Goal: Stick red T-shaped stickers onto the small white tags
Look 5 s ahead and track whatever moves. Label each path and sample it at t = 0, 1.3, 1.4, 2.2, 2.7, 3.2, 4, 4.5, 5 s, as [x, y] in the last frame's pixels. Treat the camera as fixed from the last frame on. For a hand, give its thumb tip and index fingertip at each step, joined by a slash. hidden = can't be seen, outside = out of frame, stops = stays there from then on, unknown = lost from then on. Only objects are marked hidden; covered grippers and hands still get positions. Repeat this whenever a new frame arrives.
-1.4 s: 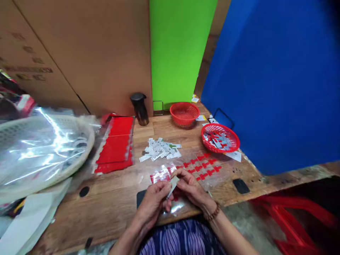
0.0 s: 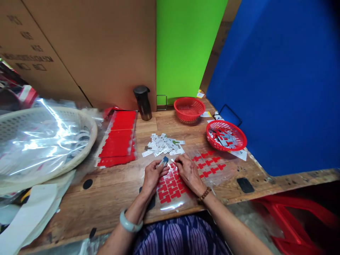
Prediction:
small white tag: [164, 164] [172, 181] [173, 184] [175, 183] [174, 183] [173, 181] stops
left hand: [166, 163]/[164, 162] [177, 187]/[175, 177] [178, 189]/[175, 179] [181, 189]/[179, 179] [180, 189]/[178, 178] [179, 184]/[177, 178] stops
right hand: [178, 163]/[175, 164] [186, 176]/[187, 177] [185, 179]/[186, 180] [184, 182]/[185, 183] [184, 182]/[185, 183] [183, 182]/[184, 183] [186, 179]/[184, 180] [186, 178]/[183, 181] [183, 179]/[181, 181]

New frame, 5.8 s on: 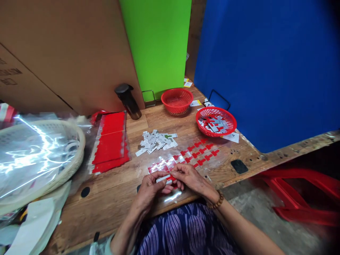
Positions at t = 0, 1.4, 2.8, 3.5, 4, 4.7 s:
small white tag: hidden [165, 139] [170, 177] [162, 169] [167, 169] [166, 167]
left hand: [171, 180]/[170, 175] [165, 172]/[164, 169] [172, 177]/[174, 183] [164, 168]/[164, 170] [170, 168]/[169, 170] [170, 166]/[168, 167]
right hand: [170, 173]/[174, 179] [167, 143]/[166, 141] [176, 171]/[173, 168] [182, 177]/[180, 178] [187, 181]/[184, 184] [186, 180]/[185, 184]

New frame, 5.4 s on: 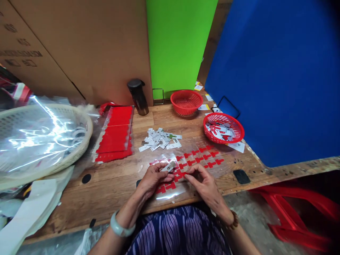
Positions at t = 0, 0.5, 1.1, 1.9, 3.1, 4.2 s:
small white tag: [169, 167] [170, 176] [170, 176] [169, 176] stops
red T-shaped sticker: [182, 174] [174, 176] [175, 177] [174, 176] [175, 175] [175, 174]
left hand: [171, 173]/[171, 167] [174, 183]/[173, 173] [175, 184]/[176, 173] [175, 184]/[176, 173] [175, 179]/[174, 173] [174, 179]/[173, 172]
right hand: [187, 174]/[189, 175] [179, 175]/[180, 177] [180, 175]/[180, 177] [180, 175]/[179, 176] [181, 173]/[178, 174] [179, 169]/[177, 171]

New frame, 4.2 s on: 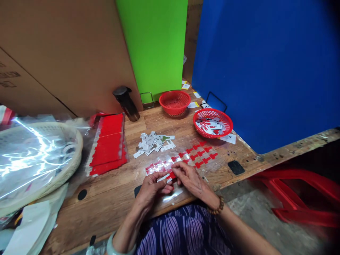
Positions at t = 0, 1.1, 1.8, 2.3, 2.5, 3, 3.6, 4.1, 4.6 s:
small white tag: hidden [167, 138] [168, 140] [166, 167] [169, 172] [170, 174] [158, 169] [157, 164] [156, 165]
left hand: [171, 180]/[169, 174] [167, 173]/[167, 172] [166, 170]/[166, 169] [166, 169]/[167, 174] [169, 171]/[170, 176] [170, 176]/[170, 177] [159, 170]/[158, 168] [159, 164]/[156, 163] [159, 164]/[157, 163]
right hand: [174, 170]/[172, 172] [172, 139]/[172, 138] [169, 141]/[172, 139] [169, 168]/[169, 162] [173, 168]/[170, 165] [174, 174]/[171, 167] [179, 167]/[176, 169] [173, 163]/[171, 165] [174, 165]/[169, 166]

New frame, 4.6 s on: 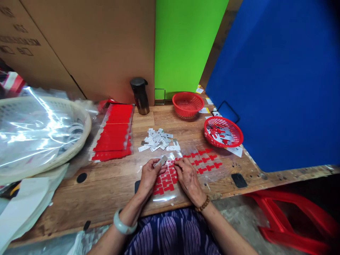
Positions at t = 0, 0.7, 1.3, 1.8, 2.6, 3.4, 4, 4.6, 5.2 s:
small white tag: [161, 162] [161, 161] [167, 174] [168, 175] [168, 175] [167, 174] stops
left hand: [164, 162]/[161, 161] [163, 162]/[161, 160] [171, 179]/[169, 169] [173, 181]/[172, 170] [172, 181]/[171, 170] [172, 177]/[170, 171] stops
right hand: [180, 166]/[174, 166] [178, 172]/[178, 174] [179, 173]/[180, 174] [179, 174]/[179, 176] [178, 174]/[179, 175] [178, 175]/[177, 177] [179, 173]/[178, 175] [178, 172]/[177, 174] [176, 173]/[175, 174]

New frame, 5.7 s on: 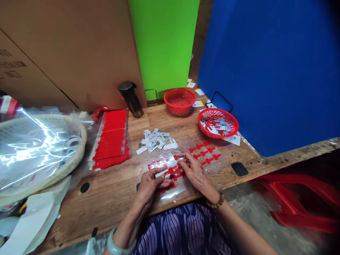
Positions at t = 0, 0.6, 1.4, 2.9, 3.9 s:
small white tag: hidden hidden [168, 147] [167, 171] [164, 167]
right hand: [180, 162]/[178, 158] [171, 170]/[172, 173] [177, 144]/[175, 141] [170, 165]/[169, 160] [187, 166]/[187, 168]

